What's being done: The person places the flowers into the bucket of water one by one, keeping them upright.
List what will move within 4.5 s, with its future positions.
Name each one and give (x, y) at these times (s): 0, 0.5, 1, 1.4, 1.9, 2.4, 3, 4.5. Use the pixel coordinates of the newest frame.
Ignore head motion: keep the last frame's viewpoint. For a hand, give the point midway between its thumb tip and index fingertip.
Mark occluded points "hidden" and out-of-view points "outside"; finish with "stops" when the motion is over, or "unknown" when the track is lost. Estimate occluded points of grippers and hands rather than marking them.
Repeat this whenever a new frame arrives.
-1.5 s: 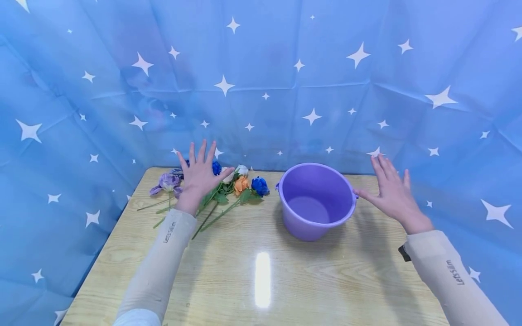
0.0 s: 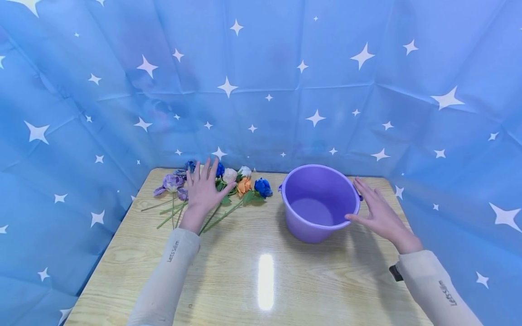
left hand: (232, 170) (232, 176) (234, 185) (238, 190) (239, 197) (241, 203) (241, 208) (242, 214)

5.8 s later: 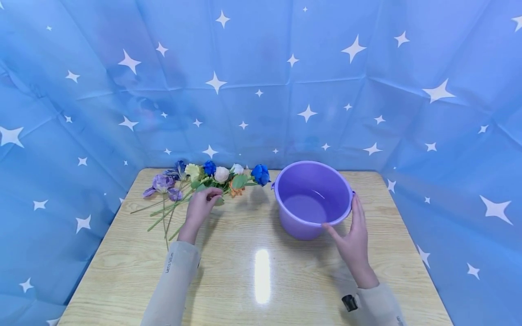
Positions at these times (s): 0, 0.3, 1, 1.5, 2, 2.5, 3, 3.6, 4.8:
blue rose with leafy stem: (241, 185) (244, 176) (262, 159) (279, 144) (305, 145) (322, 141) (326, 149) (334, 171) (333, 184)
left hand: (228, 194) (231, 187) (251, 172) (267, 162) (291, 155) (308, 157) (317, 167) (321, 184) (318, 196)

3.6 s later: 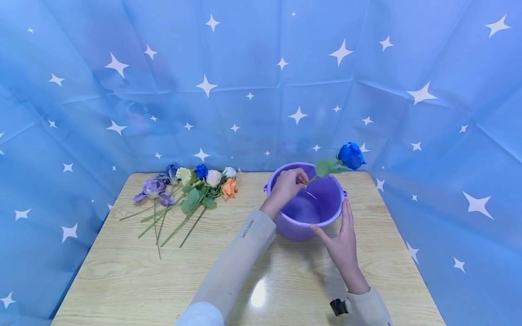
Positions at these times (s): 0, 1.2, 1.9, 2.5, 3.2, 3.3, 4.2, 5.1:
blue rose with leafy stem: (325, 171) (325, 184) (319, 173) (314, 180) stops
left hand: (313, 184) (310, 196) (312, 190) (310, 188) (313, 180) (313, 178) (257, 175) (209, 194)

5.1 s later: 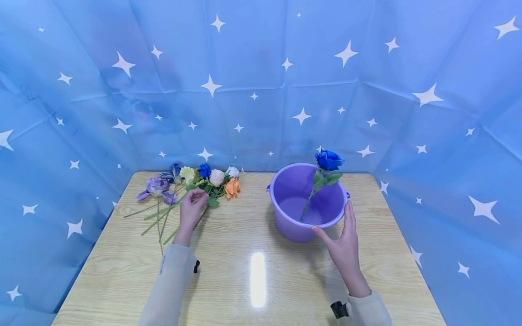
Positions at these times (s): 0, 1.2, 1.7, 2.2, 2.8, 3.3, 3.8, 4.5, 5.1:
pale pink rose with leafy stem: (205, 191) (200, 199) (200, 198) (200, 196) (202, 186) (214, 178) (227, 171) (250, 163) (279, 160)
left hand: (212, 194) (192, 215) (195, 213) (194, 209) (198, 201) (209, 193) (220, 186) (241, 177) (266, 174)

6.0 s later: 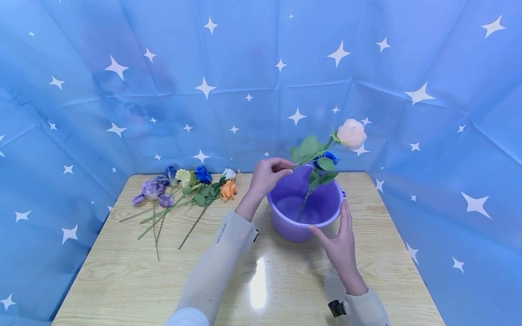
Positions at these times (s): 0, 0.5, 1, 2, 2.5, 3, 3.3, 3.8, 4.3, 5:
pale pink rose with leafy stem: (316, 154) (336, 156) (345, 161) (340, 174) (339, 177) (335, 180) (334, 181) (332, 184) (324, 193) (324, 195)
left hand: (300, 168) (316, 170) (326, 174) (324, 187) (323, 190) (320, 195) (320, 196) (317, 196) (315, 190) (315, 185)

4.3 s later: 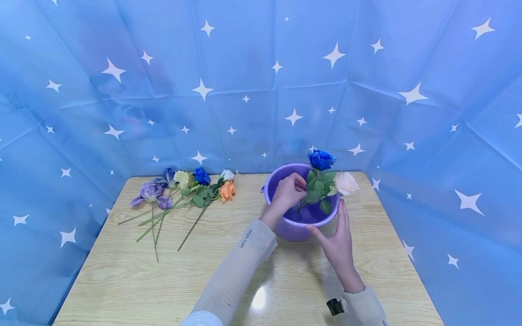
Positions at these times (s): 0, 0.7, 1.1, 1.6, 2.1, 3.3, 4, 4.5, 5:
left hand: (312, 189) (312, 185) (309, 181) (300, 176) (290, 173) (257, 173) (235, 180) (218, 189) (199, 197)

